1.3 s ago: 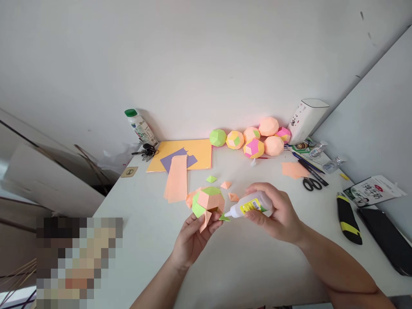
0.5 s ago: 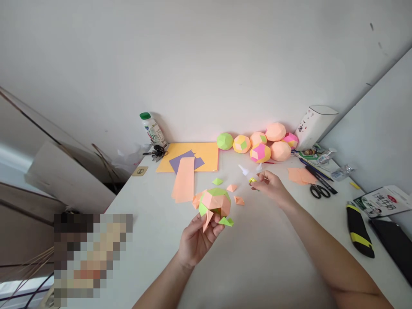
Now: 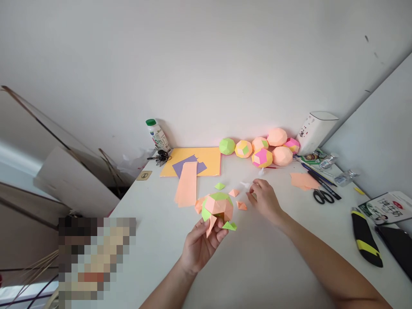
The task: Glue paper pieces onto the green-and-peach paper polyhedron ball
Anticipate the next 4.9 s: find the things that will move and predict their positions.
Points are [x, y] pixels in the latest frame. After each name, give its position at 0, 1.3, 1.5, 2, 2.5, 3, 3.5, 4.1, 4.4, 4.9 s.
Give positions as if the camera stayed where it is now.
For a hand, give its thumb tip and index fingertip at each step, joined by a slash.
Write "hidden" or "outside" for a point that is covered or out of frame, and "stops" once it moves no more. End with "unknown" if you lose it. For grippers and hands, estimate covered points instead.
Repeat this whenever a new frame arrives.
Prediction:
green-and-peach paper polyhedron ball: [217, 209] [218, 208] [216, 208] [229, 210] [223, 227] [224, 227] [221, 224] stops
folded green paper piece: [229, 227] [243, 198] [246, 198] [253, 189] [240, 203] [238, 216] [233, 226] stops
left hand: [212, 219]/[216, 220] [217, 227]/[222, 236] [220, 230]/[226, 242] [222, 224]/[238, 223] [213, 216]/[227, 211] [211, 214]/[230, 213] [208, 212]/[227, 211] [207, 211]/[225, 209] [208, 211]/[225, 208] [209, 211]/[229, 209]
right hand: [250, 193]/[251, 196] [245, 201]/[234, 195] [249, 203]/[236, 195] [253, 193]/[242, 192] [242, 208]/[235, 208] [243, 216]/[240, 216] [235, 223]/[233, 225] [231, 224]/[235, 222] [230, 223]/[235, 223] [230, 227]/[234, 224]

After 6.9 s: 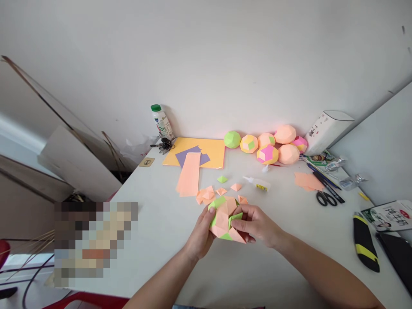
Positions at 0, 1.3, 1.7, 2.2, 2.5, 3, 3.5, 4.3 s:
left hand: [213, 206]/[226, 200] [216, 206]/[226, 200] [216, 207]/[224, 201] [218, 209]/[225, 203] [221, 212]/[223, 204] [222, 212]/[219, 199] [227, 215]/[218, 199] [226, 214]/[219, 200]
right hand: [230, 220]/[234, 224] [229, 226]/[233, 224] [228, 226]/[233, 223] [235, 214]/[235, 208] [237, 216]/[234, 204] [236, 222]/[232, 211] [235, 227]/[232, 217] [235, 232]/[228, 219]

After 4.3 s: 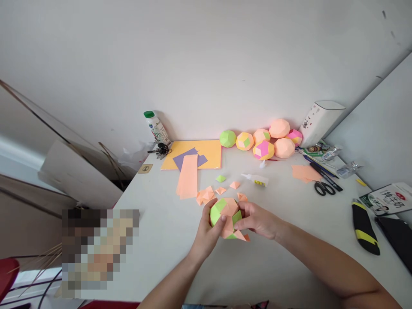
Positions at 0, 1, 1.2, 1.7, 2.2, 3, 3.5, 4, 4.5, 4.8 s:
green-and-peach paper polyhedron ball: [227, 218] [227, 218] [227, 217] [227, 216] [228, 215] [238, 228] [239, 230] [234, 225] stops
folded green paper piece: [237, 217] [238, 216] [237, 215] [237, 213] [237, 212] [238, 226] [239, 229] [232, 224] stops
left hand: [225, 211]/[218, 199] [228, 212]/[219, 199] [226, 211]/[219, 200] [226, 209]/[218, 199] [226, 210]/[218, 198] [233, 224]/[233, 215] [241, 234]/[242, 223] [228, 217]/[229, 224] stops
right hand: [235, 228]/[227, 216] [231, 226]/[226, 215] [231, 220]/[226, 212] [229, 223]/[225, 208] [233, 229]/[227, 208] [246, 225]/[228, 214] [242, 221]/[230, 219] [241, 223]/[243, 229] [245, 224]/[247, 228] [244, 223]/[247, 227]

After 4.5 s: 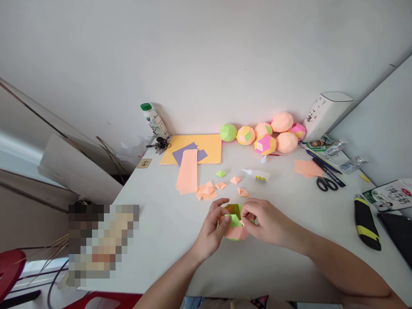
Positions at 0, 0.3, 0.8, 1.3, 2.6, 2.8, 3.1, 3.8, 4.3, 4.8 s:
green-and-peach paper polyhedron ball: [235, 221] [235, 222] [235, 222] [234, 223] [235, 224] [234, 224] [235, 225] [235, 227] [236, 228] [232, 207]
folded green paper piece: [234, 221] [234, 221] [234, 221] [234, 221] [232, 224] [230, 223] [229, 224] [229, 229] [231, 231] hidden
left hand: [229, 214]/[230, 222] [229, 214]/[230, 222] [229, 213]/[231, 221] [230, 215]/[230, 222] [227, 211]/[234, 221] [225, 208]/[233, 218] [225, 208]/[236, 215] [228, 210]/[239, 220] [230, 212]/[238, 223] [222, 208]/[221, 193]
right hand: [246, 220]/[248, 224] [245, 219]/[248, 223] [246, 221]/[249, 227] [246, 221]/[248, 228] [241, 225]/[238, 218] [238, 224]/[238, 221] [236, 226]/[238, 225] [235, 228]/[240, 228] [233, 227]/[237, 230] [236, 197]/[239, 208]

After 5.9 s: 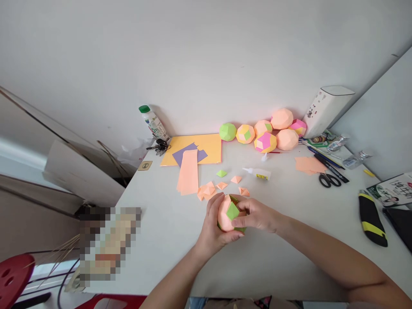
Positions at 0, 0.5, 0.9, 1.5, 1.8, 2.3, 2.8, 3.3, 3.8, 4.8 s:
green-and-peach paper polyhedron ball: [231, 214] [231, 213] [233, 214] [236, 216] [242, 223] [244, 227] [240, 226] [238, 226] [244, 232] [246, 239]
white glue bottle with yellow label: [260, 173] [260, 173] [260, 173] [260, 173] [260, 173] [260, 173] [260, 173] [260, 170] [259, 191] [251, 205]
left hand: [243, 234]/[225, 195] [242, 230]/[226, 195] [242, 229]/[227, 196] [231, 216]/[227, 197] [226, 209]/[233, 203] [234, 217]/[233, 224] [231, 214]/[228, 224] [230, 211]/[229, 222] [235, 218]/[236, 227] [237, 221]/[242, 226]
right hand: [231, 225]/[239, 223] [229, 222]/[240, 222] [229, 214]/[242, 221] [232, 199]/[230, 212] [231, 203]/[232, 213] [232, 211]/[236, 216] [239, 193]/[239, 200] [260, 175]/[258, 167] [259, 195]/[257, 186] [246, 219]/[241, 205]

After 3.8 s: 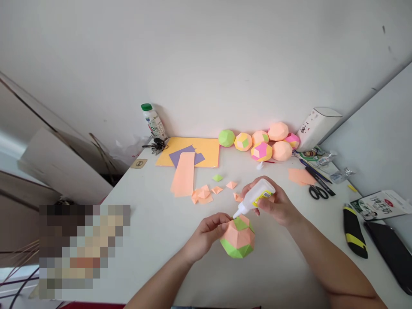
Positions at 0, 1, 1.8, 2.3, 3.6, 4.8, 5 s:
green-and-peach paper polyhedron ball: [238, 237] [239, 244] [239, 246] [239, 245] [239, 247] stops
white glue bottle with yellow label: [256, 196] [249, 208] [249, 208] [250, 207] [247, 203] [244, 202] [243, 202]
right hand: [256, 200]/[254, 191] [243, 222]/[238, 209] [242, 220]/[241, 210] [243, 218]/[243, 208] [240, 206]/[240, 200] [239, 194]/[235, 199] [239, 193]/[236, 199]

